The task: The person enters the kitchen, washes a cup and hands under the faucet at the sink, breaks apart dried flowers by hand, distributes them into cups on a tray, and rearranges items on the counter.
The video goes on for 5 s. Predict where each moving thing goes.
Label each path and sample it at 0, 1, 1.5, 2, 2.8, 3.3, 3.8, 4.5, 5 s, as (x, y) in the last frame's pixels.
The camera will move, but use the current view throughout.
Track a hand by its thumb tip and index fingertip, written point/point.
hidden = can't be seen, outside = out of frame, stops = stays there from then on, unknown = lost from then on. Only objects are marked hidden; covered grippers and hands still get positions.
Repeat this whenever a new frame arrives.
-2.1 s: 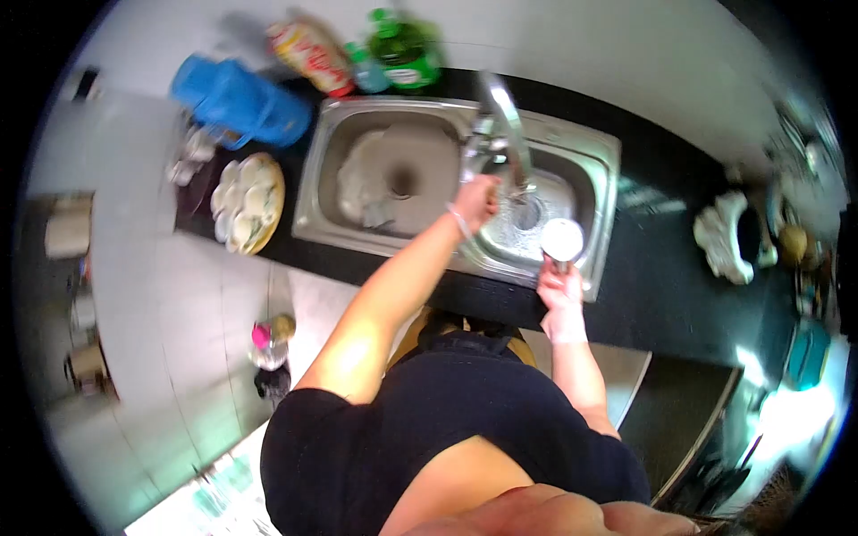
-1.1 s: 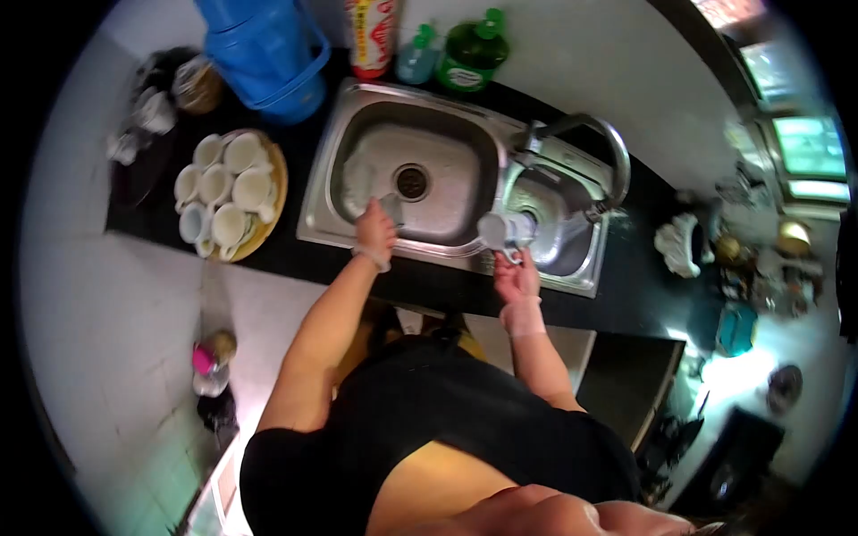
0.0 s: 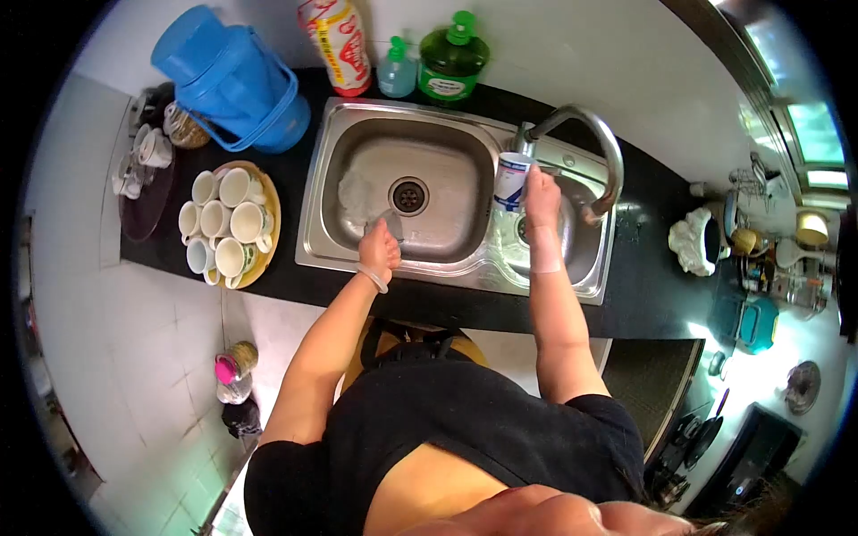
white cup with blue pattern: (512, 181) (491, 248) (255, 206) (140, 192) (154, 183) stops
clump of dried yellow flowers: hidden hidden hidden hidden hidden hidden (355, 225) (375, 238) (476, 309)
left hand: (382, 217)/(379, 243) (383, 225)/(384, 250) (356, 250)/(361, 265) (300, 275)/(310, 274) (275, 258)/(285, 285) (332, 216)/(337, 243) (334, 206)/(356, 213) (301, 219)/(329, 213) (479, 217)/(491, 197)
right hand: (534, 168)/(527, 182) (491, 264)/(479, 251) (274, 215)/(259, 224) (137, 196)/(139, 199) (130, 216)/(136, 216) (389, 274)/(381, 273) (376, 249)/(384, 234) (391, 240)/(379, 232) (483, 317)/(483, 293)

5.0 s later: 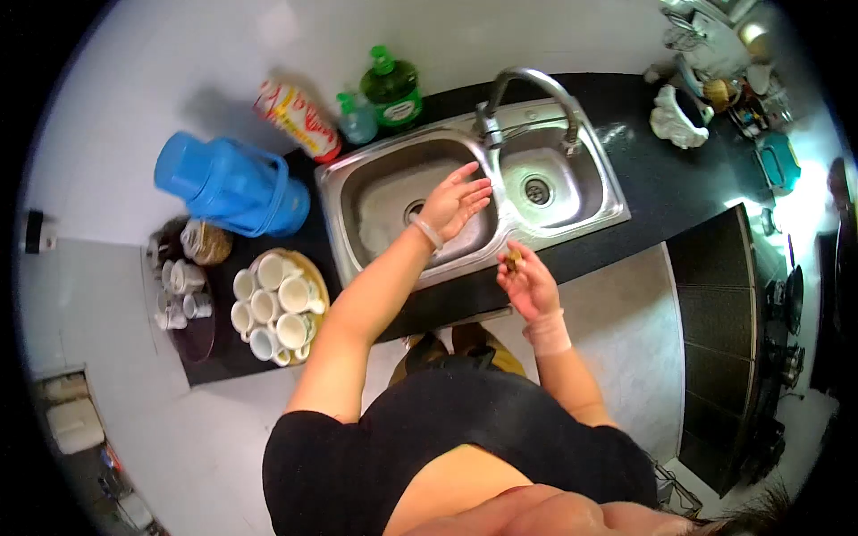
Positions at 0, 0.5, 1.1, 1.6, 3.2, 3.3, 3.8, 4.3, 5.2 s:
clump of dried yellow flowers: (512, 259) (585, 299) (597, 278) (595, 277) hidden (445, 227) (354, 267) (328, 275) (318, 284)
left hand: (474, 184)/(476, 167) (522, 140)/(519, 145) (549, 160)/(556, 157) (530, 145)/(525, 141) (395, 234)/(406, 227) (394, 244)/(394, 237) (342, 270)/(340, 267) (310, 283)/(314, 280) (308, 293)/(309, 288)
right hand: (521, 261)/(511, 243) (595, 299)/(591, 287) (605, 276)/(602, 265) (602, 276)/(599, 266) (447, 212)/(449, 211) (437, 214)/(439, 209) (354, 271)/(350, 250) (330, 275)/(324, 267) (321, 284)/(316, 276)

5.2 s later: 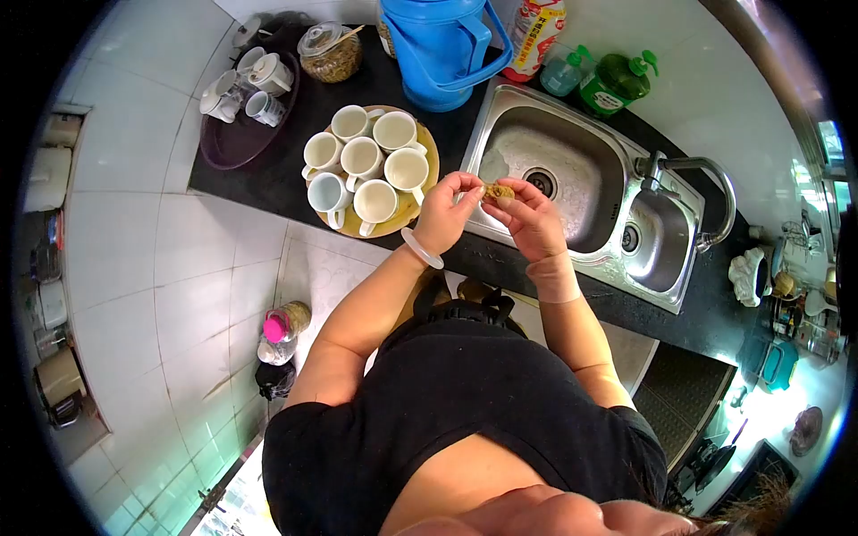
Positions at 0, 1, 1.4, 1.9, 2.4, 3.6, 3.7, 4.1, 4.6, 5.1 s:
clump of dried yellow flowers: (499, 192) (643, 228) (563, 221) (439, 217) (413, 206) (385, 187) (384, 183) (386, 181) (395, 171) (411, 173)
left hand: (479, 192)/(480, 187) (549, 240)/(547, 225) (531, 221)/(537, 211) (410, 212)/(413, 206) (364, 204)/(363, 198) (372, 186)/(373, 182) (368, 181)/(368, 179) (373, 178)/(377, 175) (377, 171)/(381, 168) (389, 166)/(391, 161)
right hand: (508, 197)/(502, 183) (648, 235)/(648, 222) (547, 219)/(541, 212) (443, 215)/(437, 214) (417, 201)/(411, 200) (385, 186)/(382, 182) (388, 184)/(385, 179) (387, 178)/(383, 173) (399, 172)/(397, 169) (419, 168)/(415, 167)

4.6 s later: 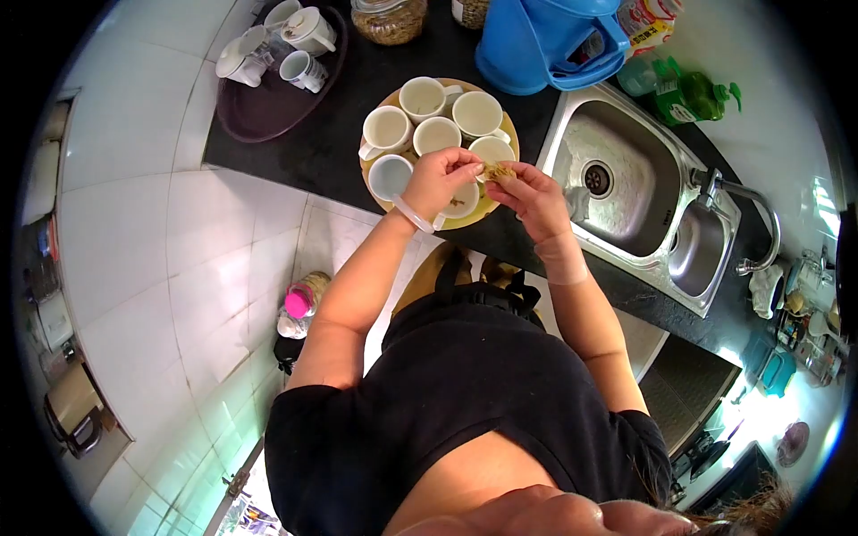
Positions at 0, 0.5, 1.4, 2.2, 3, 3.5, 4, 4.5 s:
clump of dried yellow flowers: (499, 172) (512, 174) (509, 174) (483, 189) (475, 190) (497, 189) (488, 183) (466, 156)
left hand: (476, 169)/(479, 164) (484, 162)/(484, 155) (470, 160)/(471, 160) (468, 196)/(470, 186) (453, 189)/(452, 188) (435, 184)/(436, 183) (435, 150)/(430, 136) (448, 159)/(448, 156)
right hand: (506, 175)/(499, 169) (524, 171)/(516, 168) (518, 173)/(508, 168) (495, 189)/(485, 184) (486, 191)/(481, 184) (499, 191)/(498, 185) (490, 186)/(488, 181) (464, 158)/(461, 155)

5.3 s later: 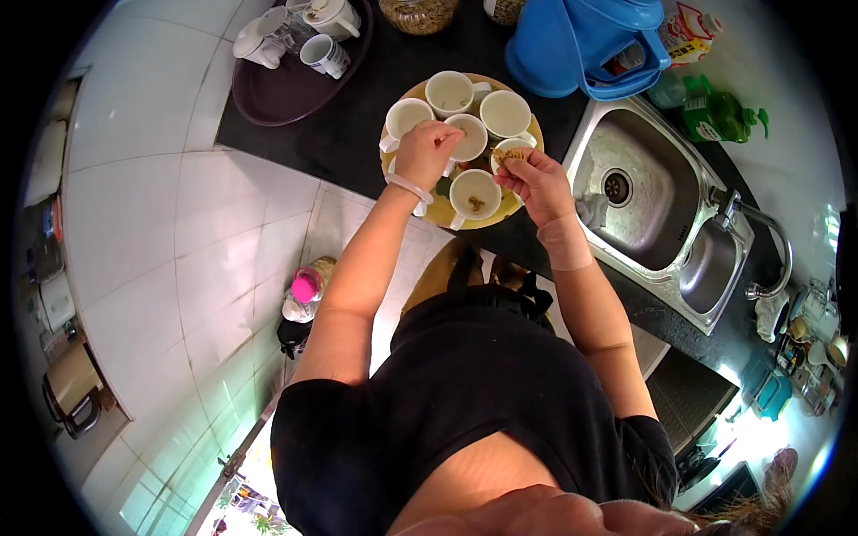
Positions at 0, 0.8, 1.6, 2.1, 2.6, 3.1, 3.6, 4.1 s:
clump of dried yellow flowers: (509, 155) (522, 151) (535, 154) (532, 156) (541, 164) (510, 164) (469, 148) (436, 131)
left hand: (456, 138)/(456, 130) (467, 115)/(466, 112) (510, 119)/(510, 113) (516, 141)/(517, 142) (526, 153)/(528, 150) (443, 87)/(439, 81) (440, 126)/(449, 121) (410, 122)/(414, 118)
right hand: (512, 158)/(505, 153) (520, 152)/(513, 146) (539, 157)/(532, 150) (545, 162)/(536, 153) (546, 168)/(539, 162) (508, 161)/(506, 160) (467, 147)/(467, 145) (447, 130)/(439, 123)

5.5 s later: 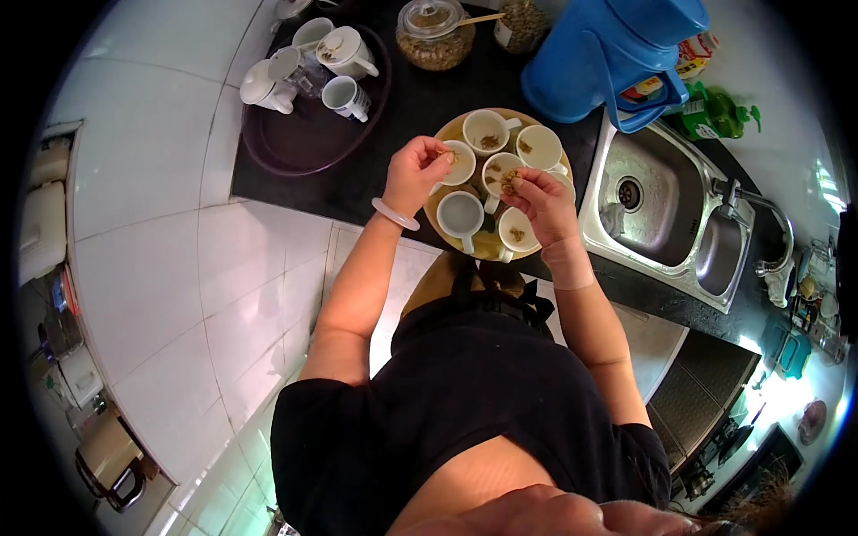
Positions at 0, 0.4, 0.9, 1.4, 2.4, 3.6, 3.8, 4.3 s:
clump of dried yellow flowers: (511, 181) (511, 185) (481, 206) (482, 207) (514, 214) (527, 239) (532, 240) (575, 230)
left hand: (450, 156)/(449, 152) (443, 159)/(444, 151) (473, 204)/(477, 198) (473, 208)/(474, 205) (454, 222)/(453, 214) (520, 241)/(522, 232) (522, 238)/(522, 233) (540, 191)/(538, 188)
right hand: (520, 179)/(514, 174) (521, 183)/(517, 178) (492, 201)/(487, 202) (492, 210)/(490, 203) (526, 217)/(524, 210) (533, 243)/(532, 236) (537, 244)/(537, 238) (584, 233)/(582, 228)

